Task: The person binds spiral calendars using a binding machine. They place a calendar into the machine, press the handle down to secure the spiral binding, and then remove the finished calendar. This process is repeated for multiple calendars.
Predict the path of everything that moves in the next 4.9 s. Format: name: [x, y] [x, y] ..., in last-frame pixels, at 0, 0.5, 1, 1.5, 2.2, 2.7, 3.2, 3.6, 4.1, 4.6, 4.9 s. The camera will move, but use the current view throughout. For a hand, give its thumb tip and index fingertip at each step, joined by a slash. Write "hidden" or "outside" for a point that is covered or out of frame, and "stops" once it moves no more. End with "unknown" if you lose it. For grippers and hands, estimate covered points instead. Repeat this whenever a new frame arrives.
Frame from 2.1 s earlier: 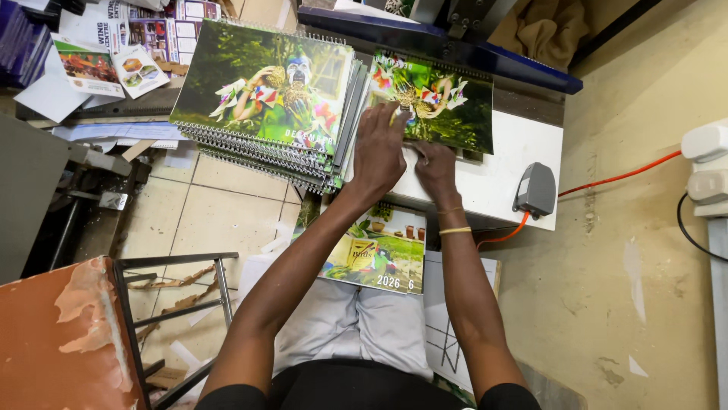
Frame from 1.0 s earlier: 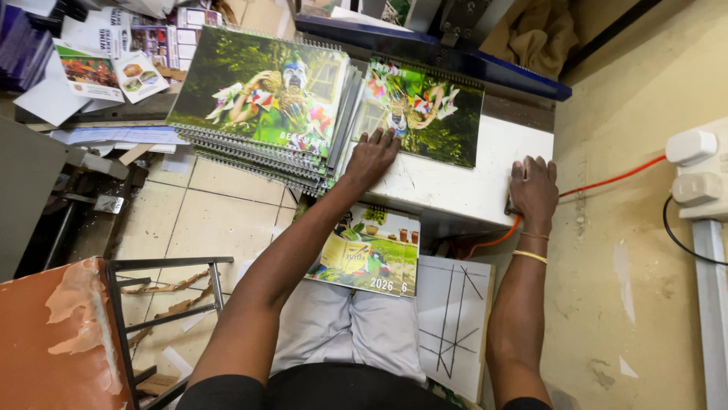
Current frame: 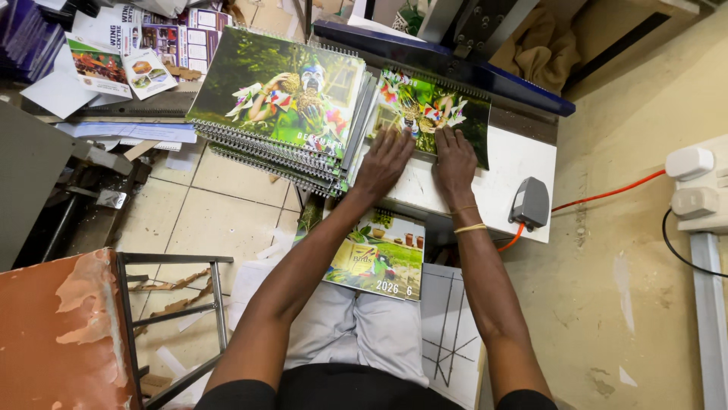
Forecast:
spiral-bound bird calendar: [431, 116] [458, 135] [443, 164] [461, 169] [576, 166] [492, 227] [370, 279] [363, 254] stops
spiral-bound bird calendar: [278, 92] [278, 92] [278, 92] [278, 92] [278, 92] [278, 92] [278, 92] [278, 92] [274, 90] [303, 138] [439, 160]
left hand: [406, 149]/[413, 140] [470, 198]/[465, 177] [465, 161]/[443, 178] [442, 164]/[451, 150] [470, 188]/[477, 150] [426, 234]/[439, 227] [317, 161]/[320, 147] [314, 151]/[320, 153] [314, 152]/[316, 150] [354, 200]/[349, 175] [374, 140]/[372, 132]
right hand: [441, 153]/[437, 129] [478, 147]/[479, 148] [484, 153]/[458, 171] [474, 166]/[467, 174] [591, 230]/[604, 196] [500, 272]/[512, 240] [374, 311]/[370, 306] [354, 324]/[338, 324] [337, 288]/[326, 280] [382, 179]/[367, 167] [492, 170]/[488, 164]

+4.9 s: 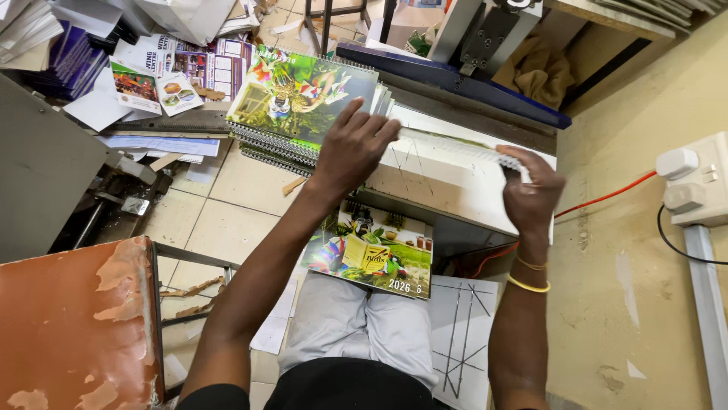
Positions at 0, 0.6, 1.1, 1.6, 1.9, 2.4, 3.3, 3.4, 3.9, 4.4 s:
spiral-bound bird calendar: [453, 154] [490, 168] [486, 172] [438, 169] [436, 136] [438, 126] stops
left hand: [396, 134]/[395, 126] [465, 140]/[462, 133] [463, 143]/[466, 139] [422, 118]/[421, 118] [423, 119]/[427, 118] [425, 104]/[423, 86] [419, 163]/[428, 147] stops
right hand: [501, 161]/[498, 154] [521, 165]/[528, 163] [527, 166]/[535, 166] [467, 134]/[469, 136] [468, 109]/[466, 119] [457, 108]/[459, 102] [450, 112]/[458, 101] [447, 124]/[454, 111] [433, 186]/[447, 172] [444, 192]/[459, 177]

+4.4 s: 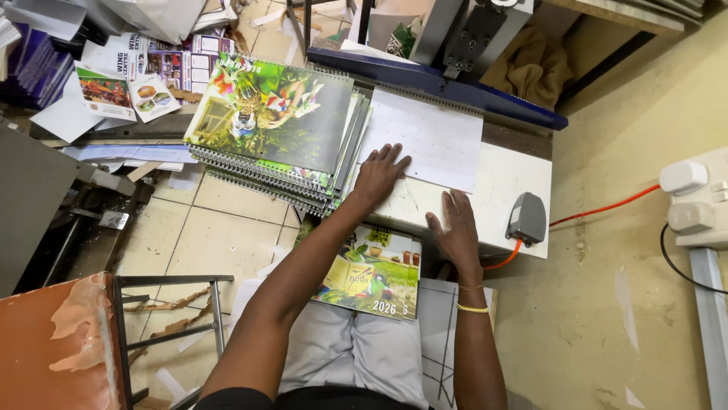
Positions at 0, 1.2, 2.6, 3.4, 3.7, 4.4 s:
left hand: [402, 175]/[409, 160] [403, 176]/[410, 161] [382, 172]/[388, 164] [391, 165]/[395, 166] stops
right hand: [428, 210]/[444, 191] [511, 200]/[531, 191] [414, 177]/[402, 160] [423, 177]/[417, 170] [518, 189]/[528, 186] [468, 195]/[489, 172]

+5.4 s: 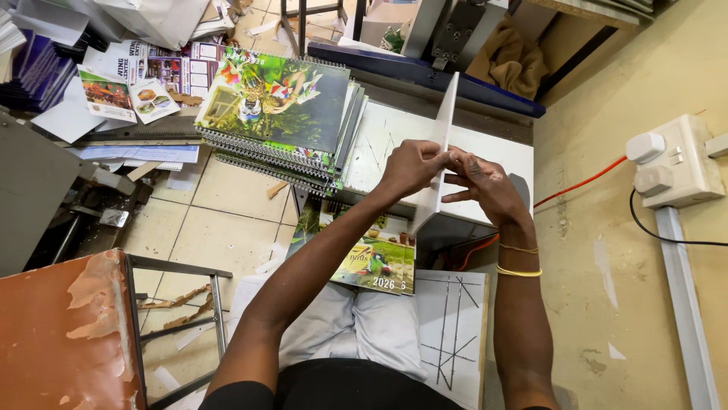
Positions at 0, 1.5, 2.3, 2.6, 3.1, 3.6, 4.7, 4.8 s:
spiral-bound bird calendar: [437, 154] [485, 165] [531, 148] [430, 241] [364, 269] [361, 252] stops
spiral-bound bird calendar: [273, 100] [273, 100] [273, 100] [273, 100] [273, 100] [271, 99] [458, 139] [448, 150]
left hand: [454, 151]/[441, 169] [456, 158]/[464, 137] [461, 160]/[468, 150] [410, 209]/[407, 208] [321, 172]/[317, 155] [323, 148]/[324, 132] [431, 133]/[429, 91] [428, 139]/[432, 125]
right hand: [466, 153]/[446, 146] [512, 170]/[506, 145] [543, 209]/[542, 196] [437, 296]/[424, 309] [369, 305]/[364, 308] [356, 321]/[340, 328] [461, 142]/[462, 133] [451, 140]/[452, 130]

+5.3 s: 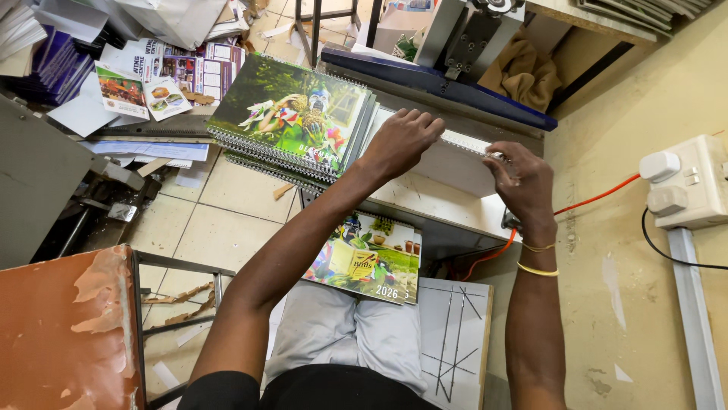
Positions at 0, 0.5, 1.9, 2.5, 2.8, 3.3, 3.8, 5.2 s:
spiral-bound bird calendar: [455, 163] [439, 167] [418, 176] [418, 137] [419, 134] [426, 133] stops
left hand: [431, 135]/[437, 131] [441, 118]/[441, 113] [398, 134]/[402, 135] [403, 124]/[410, 107] [398, 125]/[405, 104] [401, 123]/[404, 101] [401, 123]/[404, 101] [408, 174]/[408, 141]
right hand: [482, 159]/[487, 150] [494, 138]/[495, 136] [452, 151]/[452, 149] [460, 120]/[458, 131] [458, 116]/[464, 129] [451, 125]/[452, 112] [450, 127]/[451, 113] [445, 126]/[451, 107]

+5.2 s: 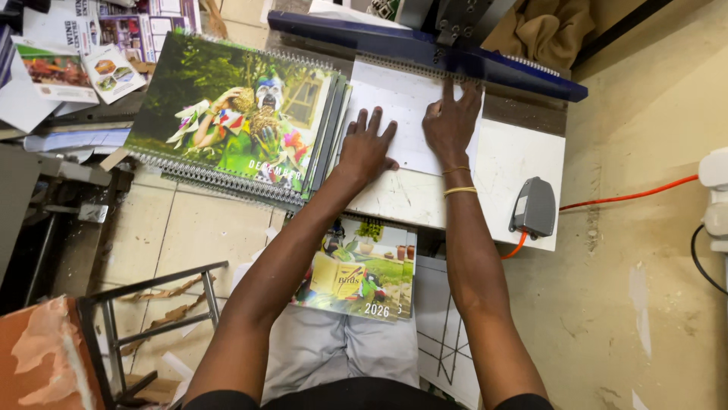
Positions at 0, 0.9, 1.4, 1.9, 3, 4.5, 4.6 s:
spiral-bound bird calendar: [414, 117] [413, 122] [414, 121] [415, 120] [536, 110] [413, 127] [415, 125]
left hand: [396, 167]/[393, 125] [386, 164]/[396, 144] [385, 164]/[396, 145] [386, 164]/[395, 145] [389, 220]/[400, 213] [392, 163]/[394, 156] [393, 162]/[395, 155]
right hand: [439, 103]/[447, 76] [392, 202]/[416, 175] [512, 176]/[528, 166] [501, 178]/[532, 170] [528, 170]/[539, 159] [532, 170]/[533, 165] [521, 176]/[543, 166]

